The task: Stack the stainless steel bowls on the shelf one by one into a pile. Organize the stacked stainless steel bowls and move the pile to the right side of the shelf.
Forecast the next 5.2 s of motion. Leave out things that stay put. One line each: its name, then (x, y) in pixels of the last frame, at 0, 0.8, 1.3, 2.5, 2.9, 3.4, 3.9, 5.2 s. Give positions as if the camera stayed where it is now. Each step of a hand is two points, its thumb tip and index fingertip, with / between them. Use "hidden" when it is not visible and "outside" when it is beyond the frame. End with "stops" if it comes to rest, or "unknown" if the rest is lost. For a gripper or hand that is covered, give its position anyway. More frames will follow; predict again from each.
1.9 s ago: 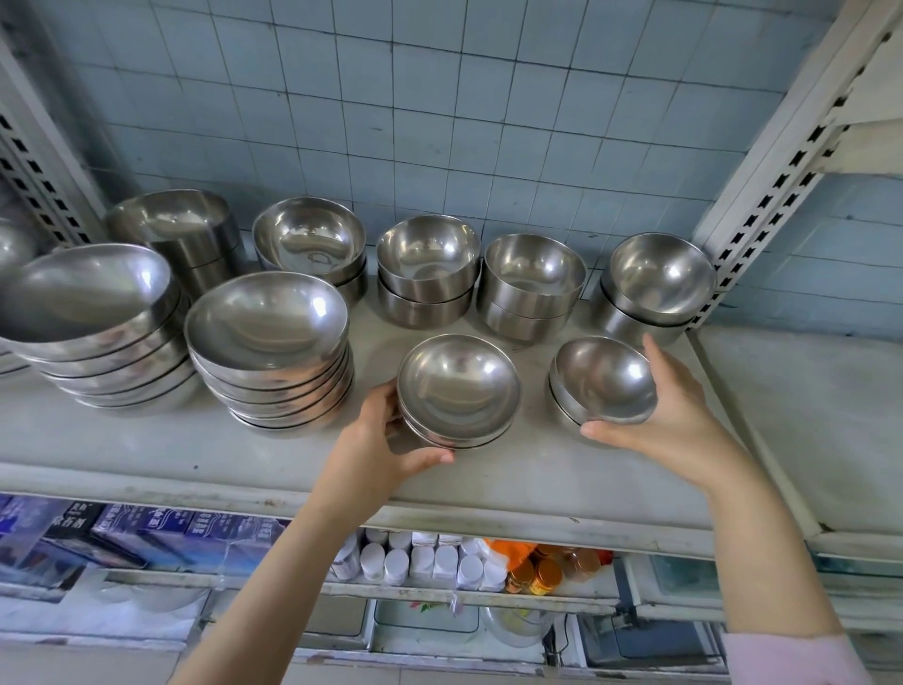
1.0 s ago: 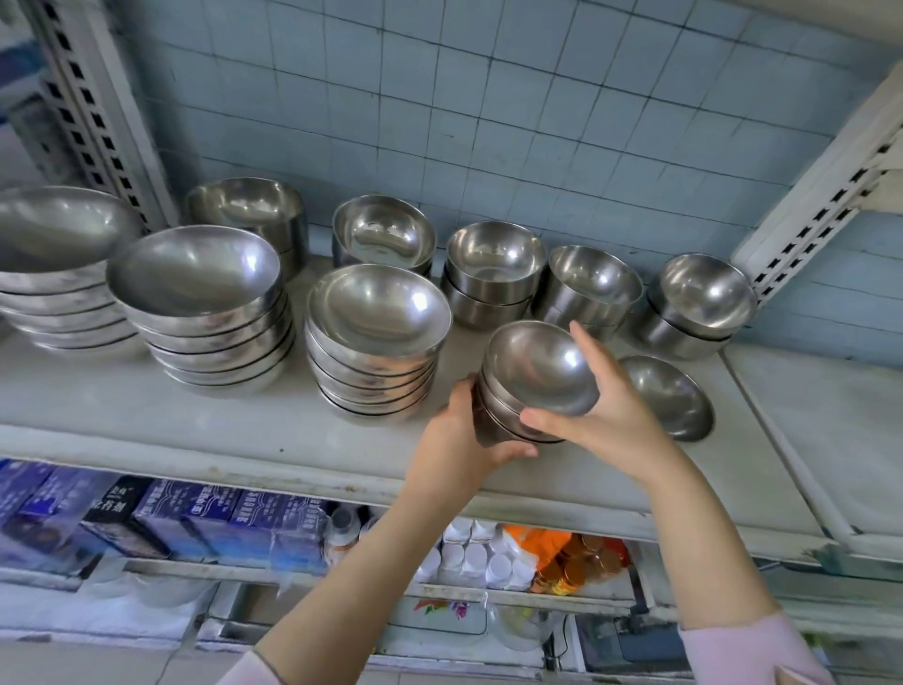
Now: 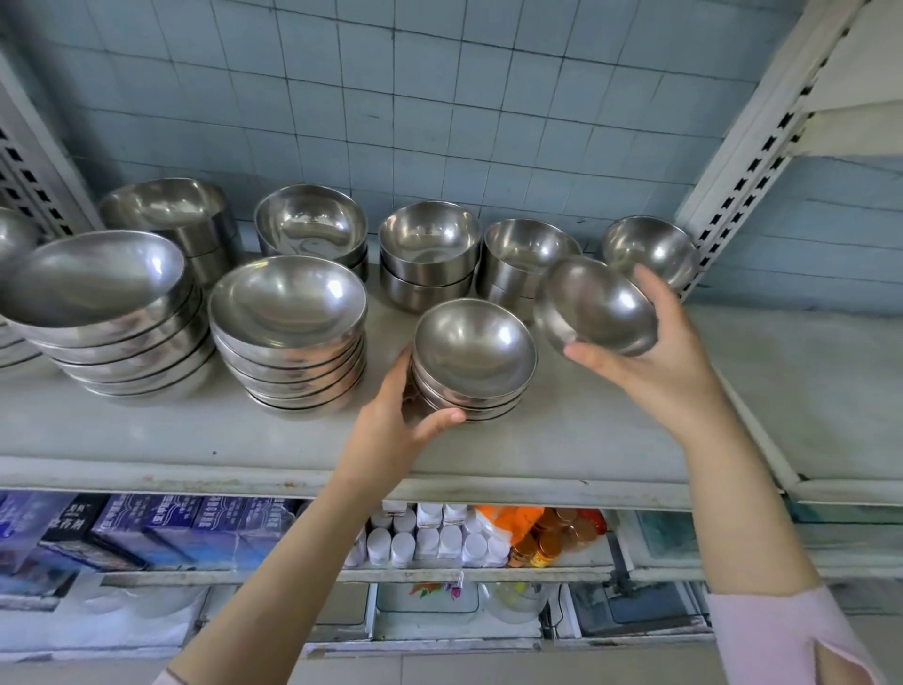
shallow steel bowl: (597, 306) (473, 337) (488, 340) stops
pair of nested deep steel bowls: (649, 257) (649, 257) (649, 257) (705, 309) (747, 340) (748, 370) stops
deep steel bowl: (529, 256) (529, 256) (529, 256) (529, 256) (529, 256) (542, 255) (596, 232) (810, 320)
left hand: (468, 413)/(422, 340) (464, 411)/(425, 340) (447, 458)/(423, 422) (658, 378)/(612, 318) (688, 406)/(607, 337) (593, 286)/(497, 254) (612, 273)/(542, 218) (735, 364)/(661, 276)
right hand: (563, 351)/(626, 265) (460, 398)/(501, 276) (559, 372)/(593, 298) (717, 347)/(695, 276) (738, 399)/(735, 299) (680, 431)/(712, 346) (680, 430)/(705, 349) (682, 420)/(726, 346)

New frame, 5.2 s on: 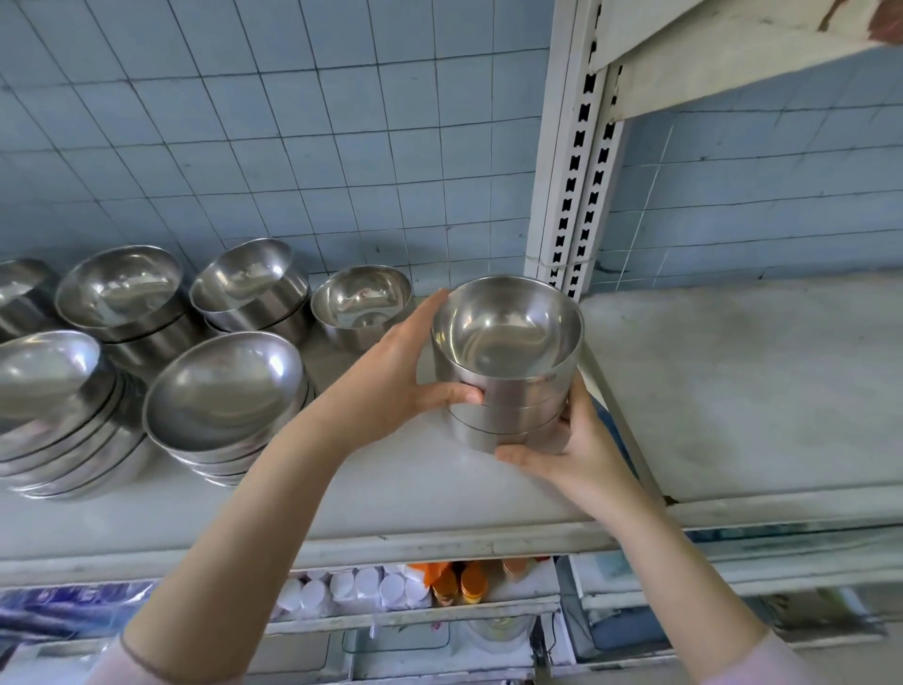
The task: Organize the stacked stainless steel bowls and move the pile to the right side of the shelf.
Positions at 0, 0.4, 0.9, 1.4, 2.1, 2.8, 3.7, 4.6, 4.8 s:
pair of nested deep steel bowls: (505, 421) (505, 421) (505, 421) (505, 421) (505, 421) (505, 421) (505, 421) (453, 319) (464, 310)
deep steel bowl: (506, 340) (475, 338) (475, 338) (475, 338) (475, 338) (475, 338) (475, 338) (447, 282) (459, 273)
deep steel bowl: (363, 305) (374, 307) (380, 310) (506, 236) (476, 275) (476, 275) (476, 275) (463, 263) (466, 249)
deep steel bowl: (248, 282) (248, 282) (248, 282) (248, 282) (254, 280) (260, 278) (426, 205) (451, 186) (457, 177)
left hand: (493, 392)/(450, 291) (395, 320)/(382, 299) (382, 302)/(369, 316) (450, 281)/(450, 286) (400, 257)/(387, 172) (284, 274)/(265, 296) (416, 237)/(408, 248) (460, 314)/(399, 274) (468, 303)/(405, 267)
right hand: (497, 452)/(544, 358) (474, 427)/(535, 330) (479, 423)/(538, 332) (482, 423)/(542, 335) (463, 414)/(522, 329) (410, 372)/(477, 306) (410, 373)/(485, 305) (469, 215)/(508, 140) (477, 206)/(495, 155)

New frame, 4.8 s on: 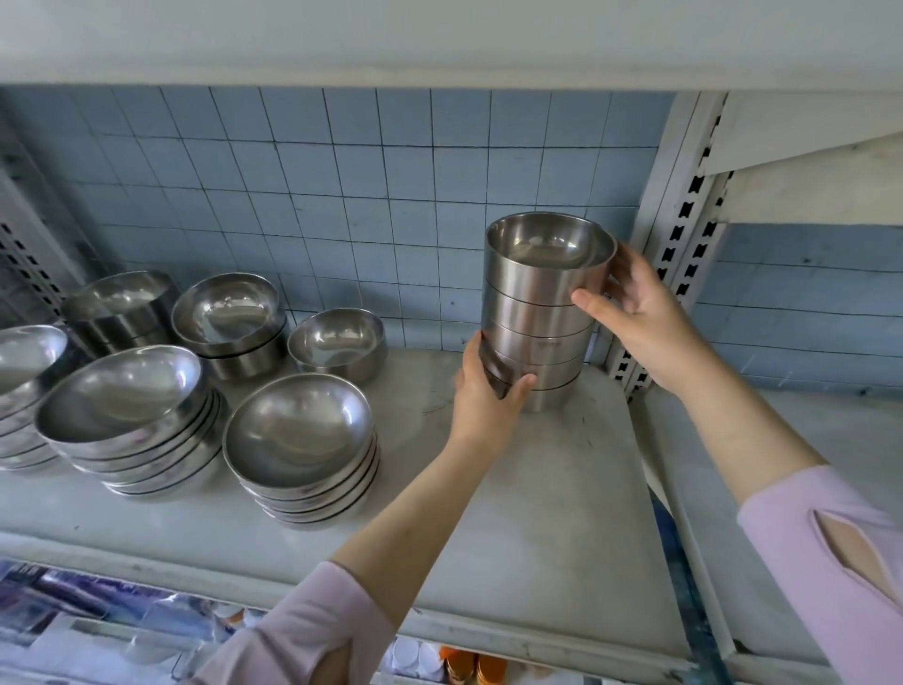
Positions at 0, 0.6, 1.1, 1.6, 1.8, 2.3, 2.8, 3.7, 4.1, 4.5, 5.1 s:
deep steel bowl: (337, 345) (337, 345) (331, 345) (354, 294) (408, 329) (521, 486) (511, 519) stops
deep steel bowl: (227, 312) (227, 312) (230, 312) (203, 253) (252, 257) (474, 399) (537, 454) (519, 488) stops
deep steel bowl: (243, 362) (243, 362) (243, 362) (243, 362) (243, 362) (243, 362) (243, 362) (243, 362) (227, 334) (226, 334) (233, 285)
deep steel bowl: (120, 304) (120, 304) (120, 304) (120, 304) (120, 304) (120, 304) (120, 304) (120, 304) (111, 301) (121, 298) (90, 245)
left hand: (538, 377)/(480, 330) (304, 321)/(274, 260) (258, 339)/(231, 262) (227, 283)/(207, 198) (263, 276)/(245, 181) (494, 466)/(498, 320) (554, 526)/(563, 393) (132, 288)/(137, 241) (136, 318)/(136, 252) (140, 318)/(137, 260) (95, 259)/(125, 200)
right hand: (568, 293)/(589, 240) (425, 320)/(434, 307) (356, 325)/(385, 324) (391, 294)/(386, 289) (453, 331)/(444, 316) (535, 500)/(552, 451) (516, 543)/(559, 460) (231, 287)/(290, 284) (247, 319)/(285, 336) (261, 332)/(277, 328) (315, 287)/(312, 274)

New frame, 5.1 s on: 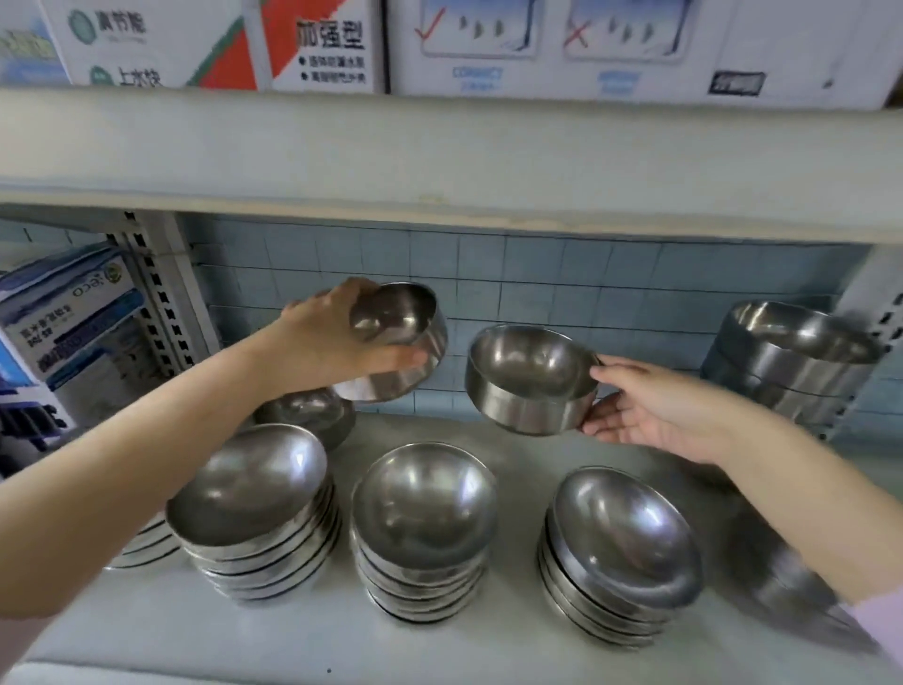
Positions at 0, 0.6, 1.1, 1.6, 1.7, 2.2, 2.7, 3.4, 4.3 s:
deep steel bowl: (532, 379) (842, 483) (890, 527) (853, 568) stops
deep steel bowl: (388, 340) (746, 422) (824, 463) outside outside outside outside (879, 509) (879, 509)
left hand: (431, 359)/(388, 292) (874, 480)/(736, 361) outside/(798, 392) outside outside outside outside/(893, 408) (302, 483)/(273, 357) (289, 525)/(282, 393)
right hand: (585, 376)/(575, 363) outside outside outside (875, 643)/outside (866, 631)/outside outside (456, 376)/(470, 313) (345, 393)/(343, 419)

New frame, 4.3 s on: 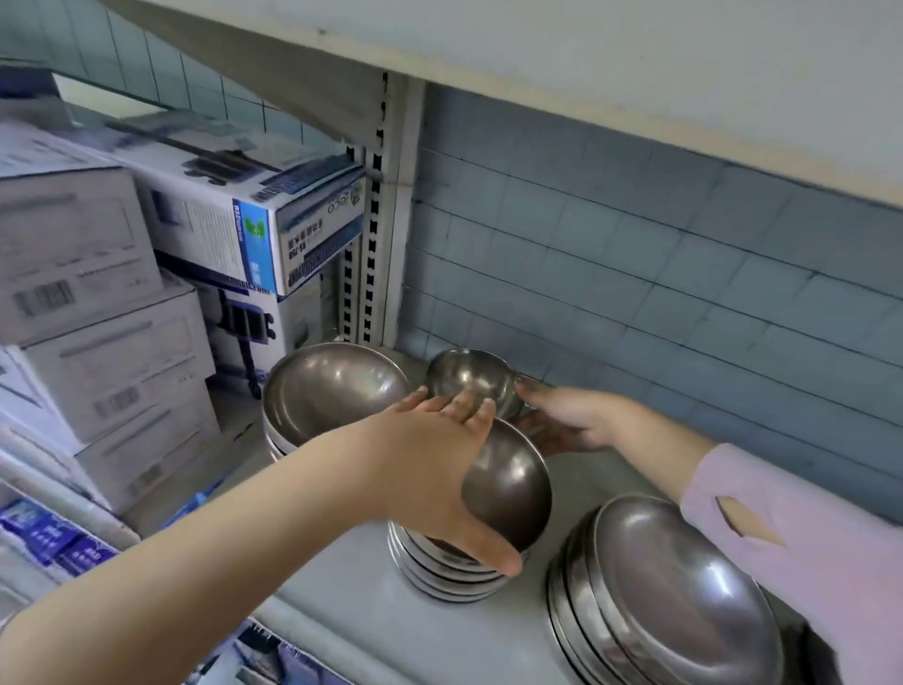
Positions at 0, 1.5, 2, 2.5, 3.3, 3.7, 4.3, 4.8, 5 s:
deep steel bowl: (473, 384) outside outside outside outside hidden hidden outside outside
left hand: (520, 553)/(505, 383) outside outside outside outside unknown
right hand: (516, 382)/(504, 407) outside outside outside unknown

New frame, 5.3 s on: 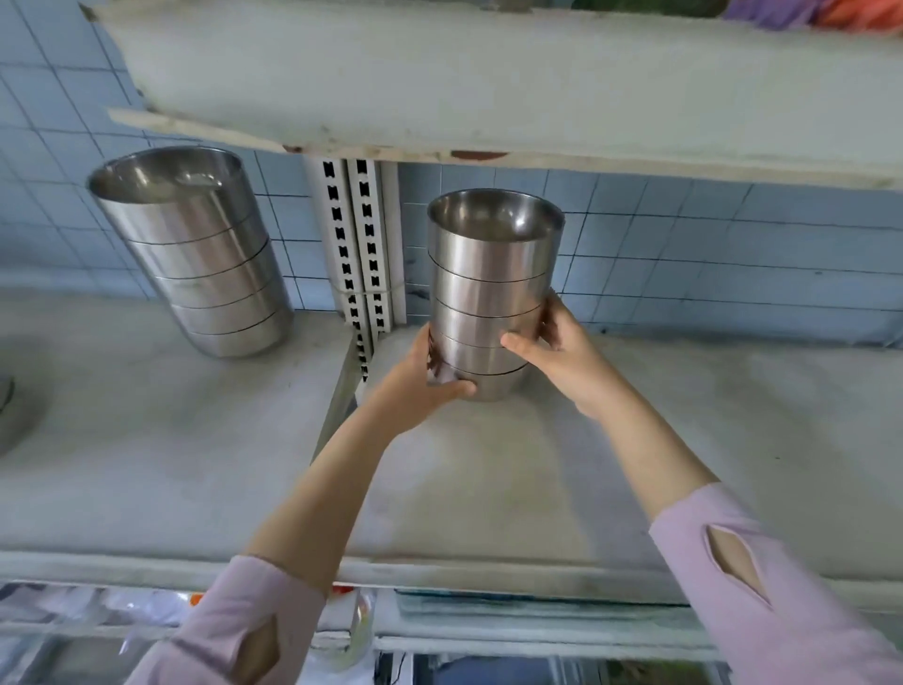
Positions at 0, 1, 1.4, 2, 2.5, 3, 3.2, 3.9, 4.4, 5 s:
pair of nested deep steel bowls: (234, 329) (234, 329) (239, 318) (198, 425) (206, 430) (376, 460) (495, 476) (638, 488) (626, 435) (605, 376)
deep steel bowl: (217, 288) (217, 288) (220, 288) (175, 395) (179, 399) (370, 422) (502, 437) (664, 456) (644, 400) (619, 334)
deep steel bowl: (200, 254) (200, 254) (204, 255) (156, 361) (158, 364) (369, 381) (513, 399) (688, 421) (663, 364) (633, 298)
deep steel bowl: (174, 194) (174, 194) (180, 193) (123, 274) (126, 277) (375, 292) (531, 310) (730, 339) (696, 293) (653, 242)
deep steel bowl: (485, 384) (477, 356) stops
deep steel bowl: (487, 359) (479, 331) stops
deep steel bowl: (488, 329) (482, 304) stops
deep steel bowl: (491, 295) (485, 274) stops
left hand: (471, 387)/(445, 328) (280, 361)/(194, 327) (246, 340)/(188, 292) (169, 451)/(156, 354) (172, 444)/(164, 361) (359, 472)/(338, 368) (490, 486)/(453, 384) (667, 514)/(587, 415) (649, 459)/(575, 374) (622, 386)/(565, 336)
right hand: (496, 337)/(516, 291) (480, 338)/(487, 326) (286, 332)/(314, 303) (127, 316)/(228, 267) (156, 326)/(220, 269) (397, 361)/(446, 305) (586, 376)/(570, 323) (747, 446)/(727, 366) (706, 381)/(699, 330) (660, 306)/(659, 279)

